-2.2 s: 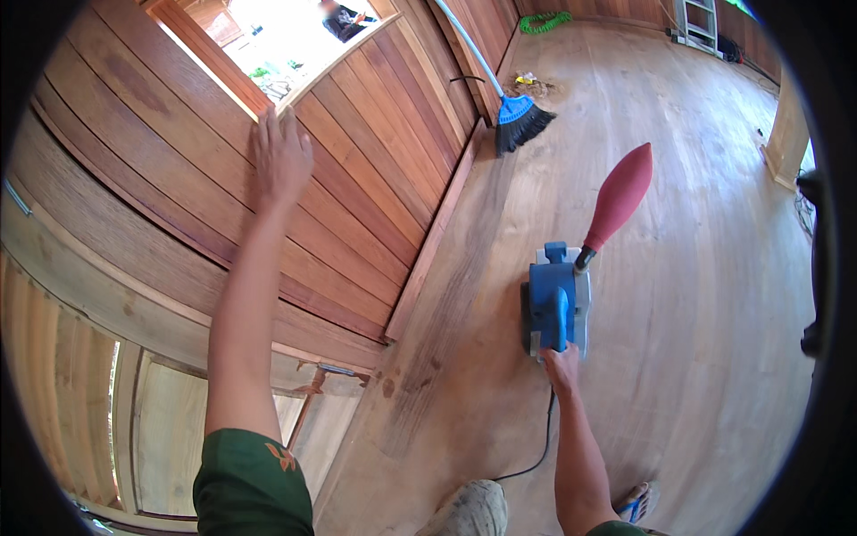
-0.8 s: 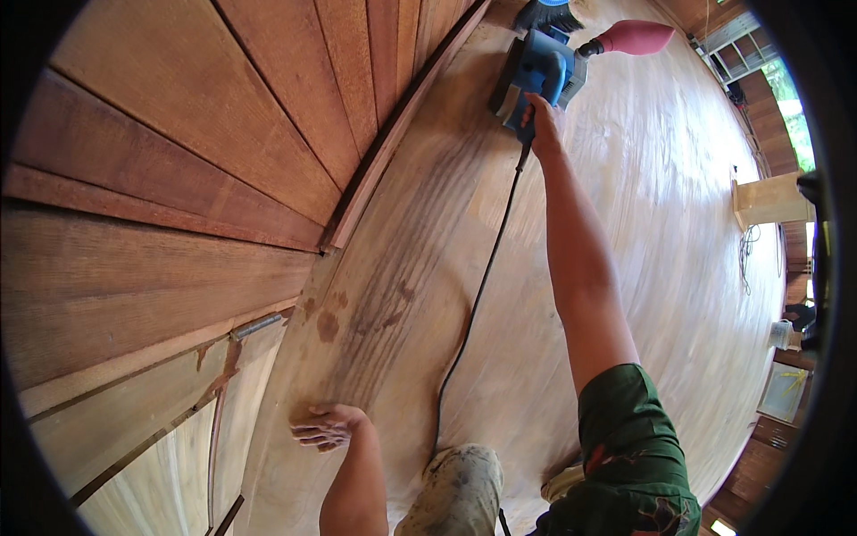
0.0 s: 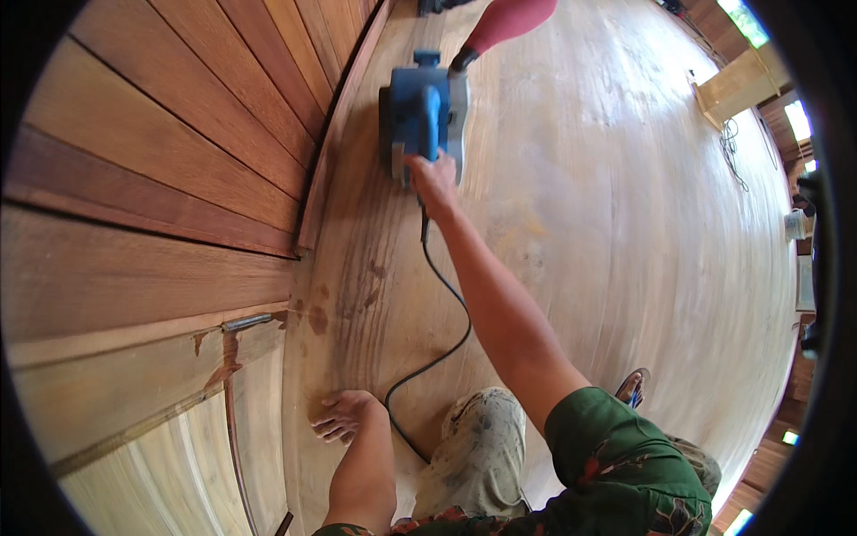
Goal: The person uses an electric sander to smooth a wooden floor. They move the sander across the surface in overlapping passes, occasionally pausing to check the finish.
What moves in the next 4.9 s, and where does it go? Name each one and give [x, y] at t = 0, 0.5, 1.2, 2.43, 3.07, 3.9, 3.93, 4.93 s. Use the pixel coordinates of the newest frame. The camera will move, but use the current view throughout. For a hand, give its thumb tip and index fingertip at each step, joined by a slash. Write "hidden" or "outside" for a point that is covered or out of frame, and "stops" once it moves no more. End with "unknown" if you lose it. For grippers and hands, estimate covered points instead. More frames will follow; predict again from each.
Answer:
blue electric belt sander with red dust bag: [423, 118] [419, 329] [403, 184] [396, 143] [423, 291] [427, 230] [429, 221] [351, 158]
right hand: [410, 158]/[412, 163] [393, 384]/[399, 383] [391, 230]/[396, 238] [395, 162]/[399, 168] [408, 320]/[414, 324] [417, 252]/[416, 256] [417, 241]/[419, 248] [343, 173]/[349, 177]

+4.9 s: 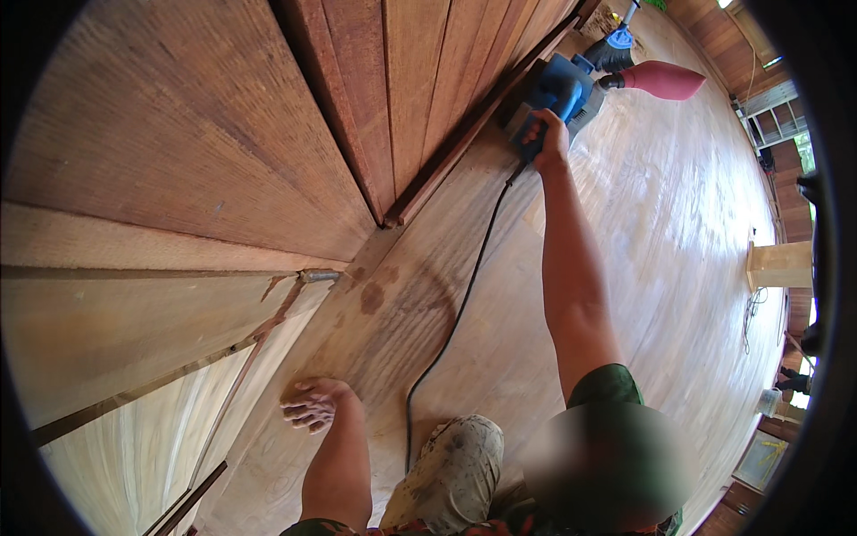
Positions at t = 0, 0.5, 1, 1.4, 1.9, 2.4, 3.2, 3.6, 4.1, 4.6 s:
blue electric belt sander with red dust bag: [554, 102] [544, 126] [520, 195] [489, 274] [523, 221] [573, 114] [599, 129] [640, 168] [659, 183] [659, 230]
right hand: [536, 110]/[538, 117] [516, 145]/[515, 151] [479, 232]/[480, 241] [436, 334]/[441, 343] [474, 258]/[476, 270] [551, 125]/[550, 133] [581, 138]/[580, 145] [625, 176]/[622, 183] [645, 190]/[642, 197] [643, 241]/[639, 246]

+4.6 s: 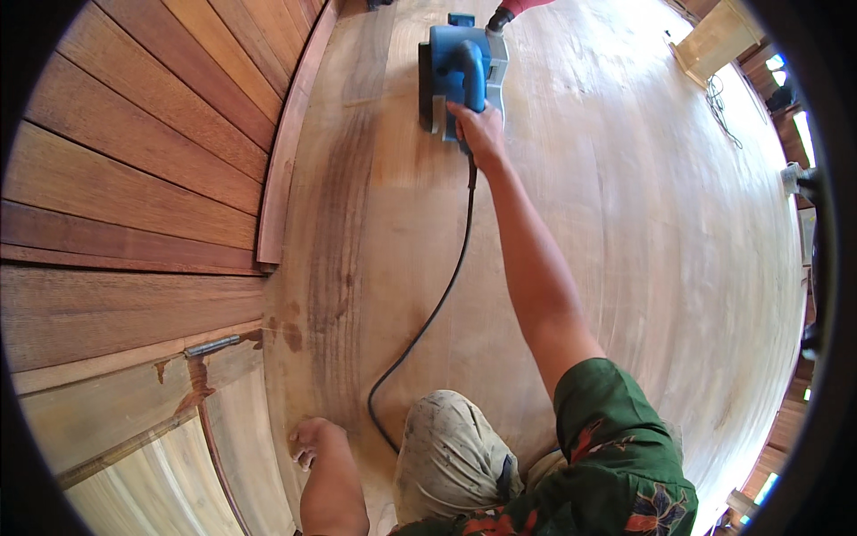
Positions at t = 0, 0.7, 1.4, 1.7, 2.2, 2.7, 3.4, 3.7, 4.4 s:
blue electric belt sander with red dust bag: [462, 78] [471, 216] [396, 53] [396, 77] [403, 173] [375, 131] [417, 82] [470, 79] [530, 151]
left hand: [301, 433]/[298, 454] [296, 438]/[299, 462] [284, 440]/[288, 462] [295, 436]/[297, 457] [318, 432]/[318, 447] [318, 431]/[312, 443] [320, 422]/[316, 443] [327, 409]/[317, 424] [345, 416]/[343, 419]
right hand: [450, 106]/[455, 114] [456, 283]/[466, 290] [381, 80]/[390, 86] [378, 112]/[392, 113] [378, 244]/[381, 247] [348, 176]/[351, 179] [387, 111]/[391, 119] [437, 117]/[439, 123] [520, 209]/[517, 208]

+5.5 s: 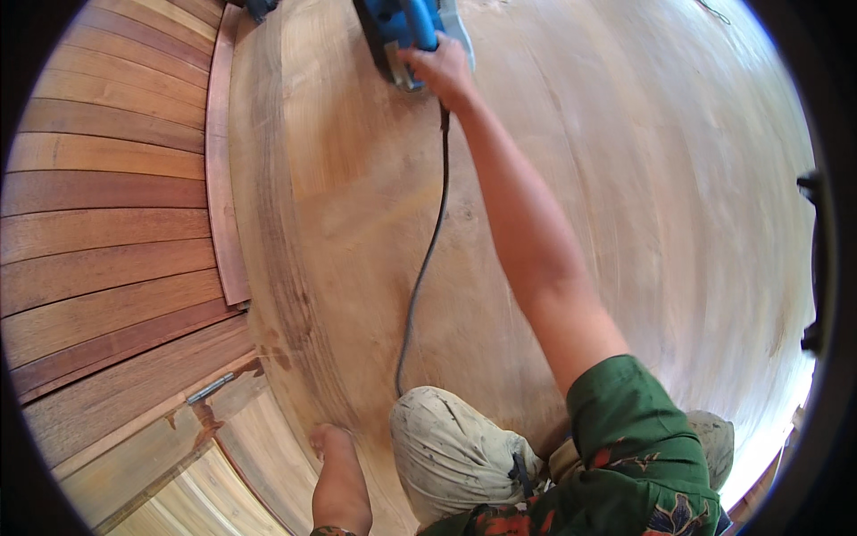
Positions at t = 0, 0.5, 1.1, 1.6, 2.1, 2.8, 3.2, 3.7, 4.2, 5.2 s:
blue electric belt sander with red dust bag: [412, 27] [430, 14] [429, 125] [398, 51] [326, 8] [387, 117] [422, 169] outside outside [462, 165]
left hand: [318, 427]/[322, 439] [299, 415]/[304, 420] [291, 415]/[295, 432] [314, 439]/[319, 459] [296, 427]/[303, 444] [306, 449]/[311, 469] [305, 439]/[312, 459] [305, 433]/[312, 450] [301, 429]/[310, 444] [316, 442]/[318, 463]
right hand: [400, 54]/[413, 56] [416, 8]/[424, 18] [428, 199]/[439, 202] [399, 102]/[411, 105] [322, 18]/[333, 19] [395, 198]/[410, 201] [416, 259]/[427, 264] [378, 12]/[387, 18] [388, 3]/[397, 7] [471, 258]/[482, 260]

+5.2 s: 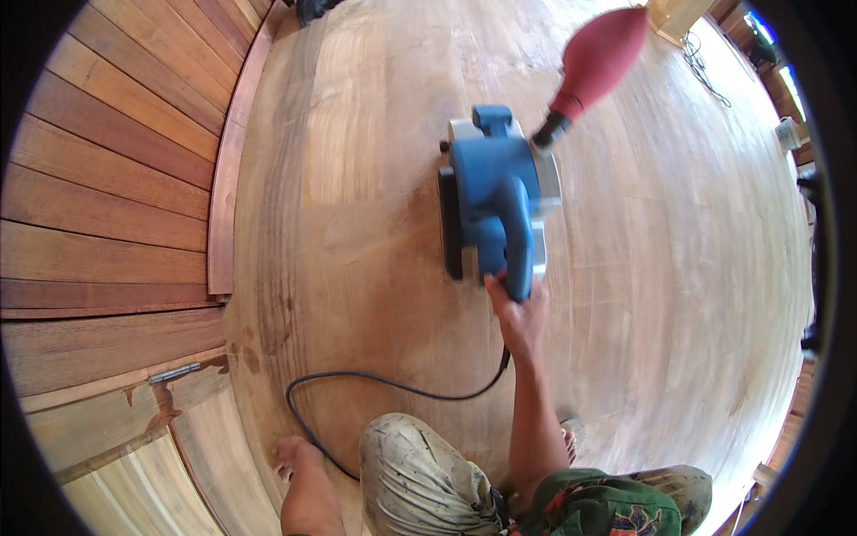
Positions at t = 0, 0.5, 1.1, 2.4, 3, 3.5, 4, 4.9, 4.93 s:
blue electric belt sander with red dust bag: [498, 196] [445, 33] [444, 36] [496, 200] [429, 82] [457, 63] [474, 121] [356, 73] [359, 70]
left hand: [276, 447]/[275, 469] [269, 432]/[273, 454] [269, 428]/[274, 447] [249, 440]/[251, 464] [265, 447]/[267, 467] [279, 449]/[282, 466] [264, 444]/[264, 465] [246, 446]/[247, 465] [251, 447]/[253, 465]
right hand: [490, 279]/[499, 283] [443, 50]/[449, 55] [442, 47]/[448, 52] [482, 296]/[492, 302] [432, 111]/[445, 131] [451, 81]/[459, 90] [464, 170]/[476, 180] [361, 121]/[370, 130] [362, 107]/[370, 116]

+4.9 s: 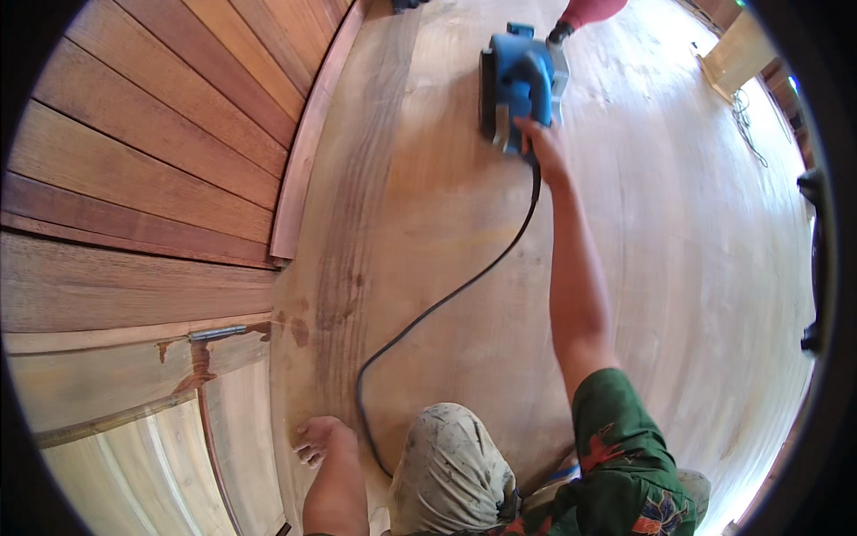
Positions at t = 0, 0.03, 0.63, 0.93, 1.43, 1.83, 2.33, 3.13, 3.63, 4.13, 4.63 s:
blue electric belt sander with red dust bag: [522, 83] [521, 80] [489, 58] [489, 82] [506, 204] [468, 157] [398, 147] [400, 148] [440, 105] [480, 109] [460, 216]
left hand: [295, 431]/[292, 451] [301, 432]/[297, 452] [317, 448]/[314, 464] unknown
right hand: [518, 125]/[523, 135] [517, 113]/[521, 123] [487, 80]/[491, 83] [482, 117]/[490, 123] [486, 281]/[495, 289] [448, 215]/[457, 226] [369, 206]/[379, 205] [364, 202]/[375, 205] [418, 143]/[431, 145] [469, 149]/[477, 161] [430, 294]/[445, 301]

